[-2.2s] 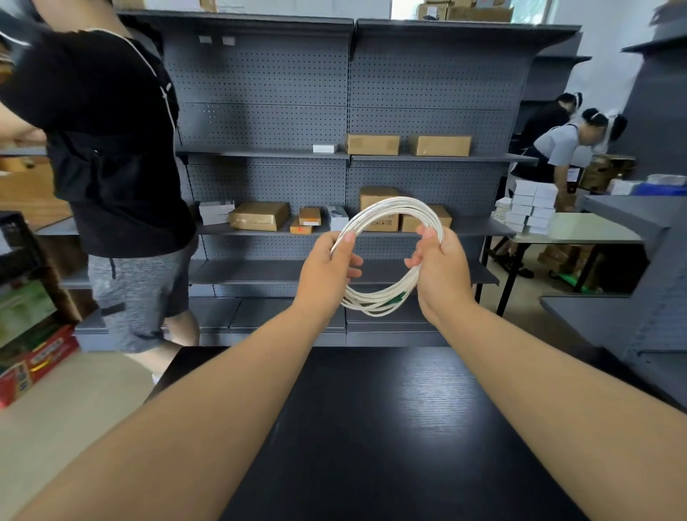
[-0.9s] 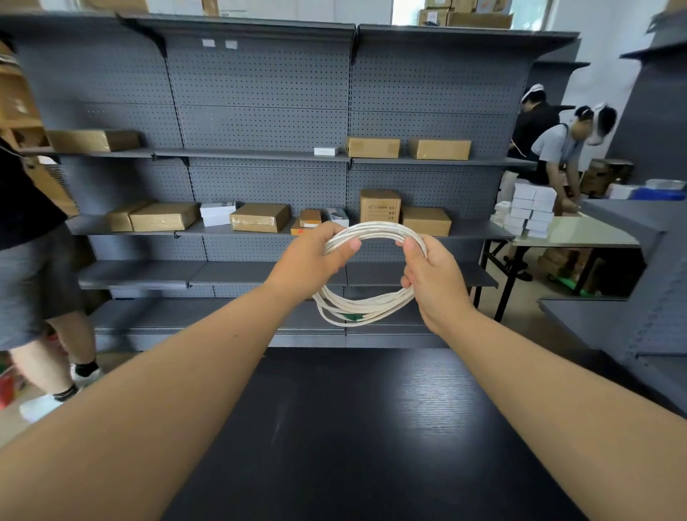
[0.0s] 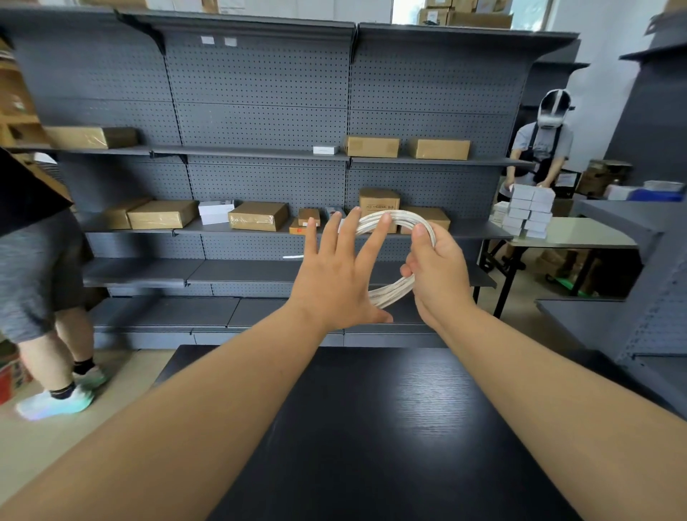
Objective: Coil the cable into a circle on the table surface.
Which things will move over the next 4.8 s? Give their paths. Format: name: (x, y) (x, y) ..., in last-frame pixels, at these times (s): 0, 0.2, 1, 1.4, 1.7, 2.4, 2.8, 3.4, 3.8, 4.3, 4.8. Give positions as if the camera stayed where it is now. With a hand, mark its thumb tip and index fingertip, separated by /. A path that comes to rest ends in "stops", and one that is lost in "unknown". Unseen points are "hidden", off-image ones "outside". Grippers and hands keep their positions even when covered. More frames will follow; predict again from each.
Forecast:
white coiled cable: (381, 258) (379, 256) (362, 242) (354, 245) (352, 262) (364, 281) (368, 276) (362, 286) (366, 294) (351, 302) (339, 317)
left hand: (388, 322)/(378, 214) (376, 308)/(375, 216) (355, 272)/(334, 192) (344, 250)/(336, 233) (312, 288)/(320, 268) (337, 302)/(338, 280) (344, 279)/(341, 264) (336, 284)/(337, 275) (347, 302)/(345, 286) (335, 301)/(332, 290) (320, 314)/(317, 308)
right hand: (416, 225)/(401, 222) (413, 227)/(397, 222) (399, 216)/(382, 213) (399, 224)/(386, 228) (352, 301)/(368, 223) (383, 277)/(383, 274) (389, 274)/(392, 268) (381, 281)/(386, 278) (378, 291)/(384, 288) (378, 306)/(383, 291) (346, 334)/(350, 299)

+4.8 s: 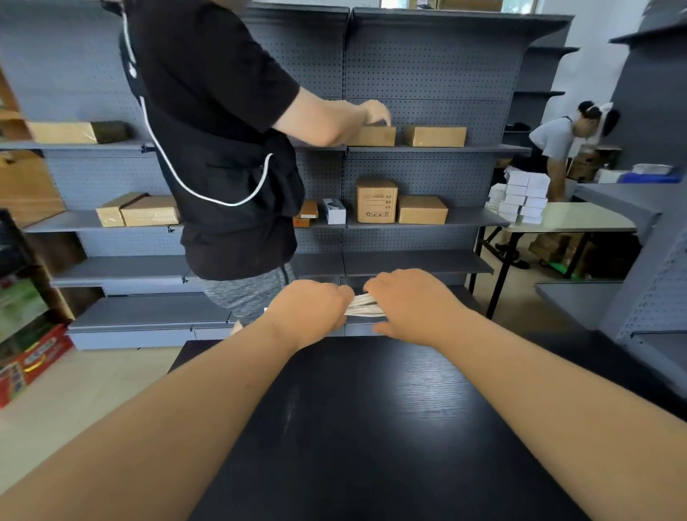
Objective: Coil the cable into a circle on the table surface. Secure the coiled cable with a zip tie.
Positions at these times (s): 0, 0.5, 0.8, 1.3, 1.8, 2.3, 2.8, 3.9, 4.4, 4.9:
white coiled cable: (357, 305) (365, 329) (403, 353) (477, 378) (523, 404) (519, 404) (511, 399) (495, 414) (492, 434) (494, 435)
white zip tie: hidden hidden (614, 443) (614, 443) (614, 443) (615, 448) (592, 432) (503, 440) (501, 441) (498, 424)
left hand: (339, 303)/(335, 297) (344, 347)/(342, 331) (371, 364)/(373, 353) (461, 376)/(454, 369) (489, 424)/(496, 412) (490, 423)/(495, 412) (486, 415)/(490, 406) (488, 418)/(479, 415) (486, 437)/(480, 438) (487, 439)/(481, 435)
right hand: (366, 321)/(368, 286) (384, 324)/(387, 320) (411, 353)/(419, 341) (555, 373)/(548, 363) (630, 451)/(636, 456) (644, 463)/(634, 463) (600, 439)/(601, 443) (509, 445)/(507, 446) (508, 450)/(500, 442) (509, 429)/(513, 428)

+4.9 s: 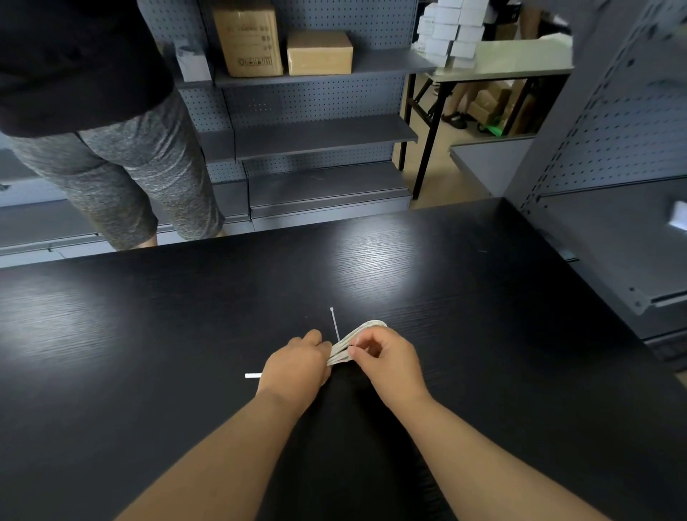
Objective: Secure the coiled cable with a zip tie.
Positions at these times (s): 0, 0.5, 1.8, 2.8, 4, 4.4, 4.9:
white zip tie: (339, 341) (348, 360) (353, 353) (351, 347) (353, 354) stops
left hand: (329, 358)/(327, 352) (329, 357)/(328, 345) (329, 317)/(324, 324) (338, 320)/(342, 322) (340, 323)/(348, 326) stops
right hand: (350, 347)/(351, 348) (352, 332)/(350, 338) (350, 337)/(347, 340) (343, 321)/(341, 320) (344, 323)/(339, 334) (341, 322)/(344, 328) (344, 325)/(342, 325)

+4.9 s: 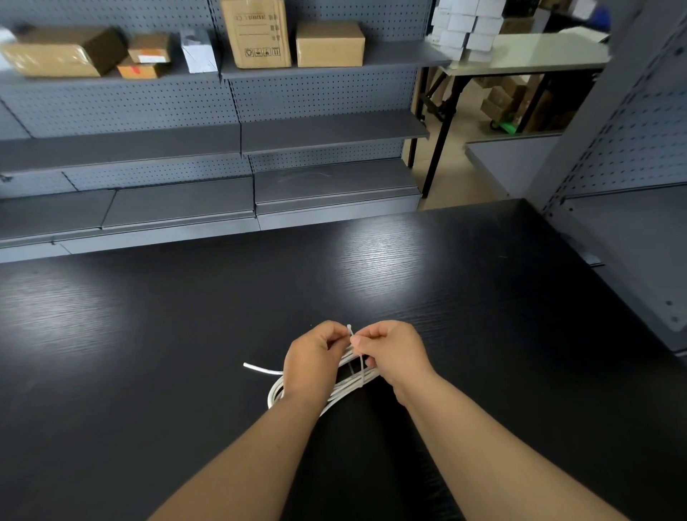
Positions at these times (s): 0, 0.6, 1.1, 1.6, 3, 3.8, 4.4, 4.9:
white zip tie: (362, 367) (361, 368) (364, 367) (365, 360) (361, 344) (352, 363) (351, 349) (353, 337)
left hand: (350, 338)/(357, 338) (350, 340)/(362, 340) (346, 347)/(362, 342) (373, 385)/(360, 338) (359, 356)/(363, 358) (350, 384)/(348, 360) (346, 377)/(348, 358) (342, 379)/(355, 352)
right hand: (352, 337)/(350, 337) (354, 335)/(360, 329) (356, 331)/(349, 334) (358, 327)/(355, 331) (367, 310)/(361, 315) (344, 333)/(331, 334) (348, 316)/(333, 316) (350, 308)/(337, 307)

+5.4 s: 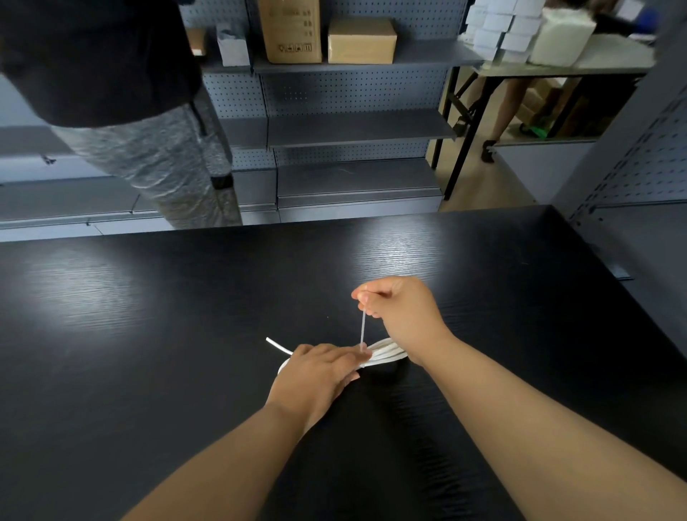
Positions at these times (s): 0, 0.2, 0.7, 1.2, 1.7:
white coiled cable: (353, 360) (354, 360) (350, 364) (306, 364) (288, 367)
white zip tie: (363, 329) (364, 328) (361, 328) (313, 336) (297, 333)
left hand: (355, 372)/(367, 352) (354, 374)/(369, 353) (336, 396)/(342, 360) (285, 372)/(291, 351) (267, 385)/(275, 340)
right hand: (362, 294)/(350, 292) (363, 292)/(350, 288) (381, 373)/(368, 336) (332, 368)/(321, 337) (318, 389)/(309, 338)

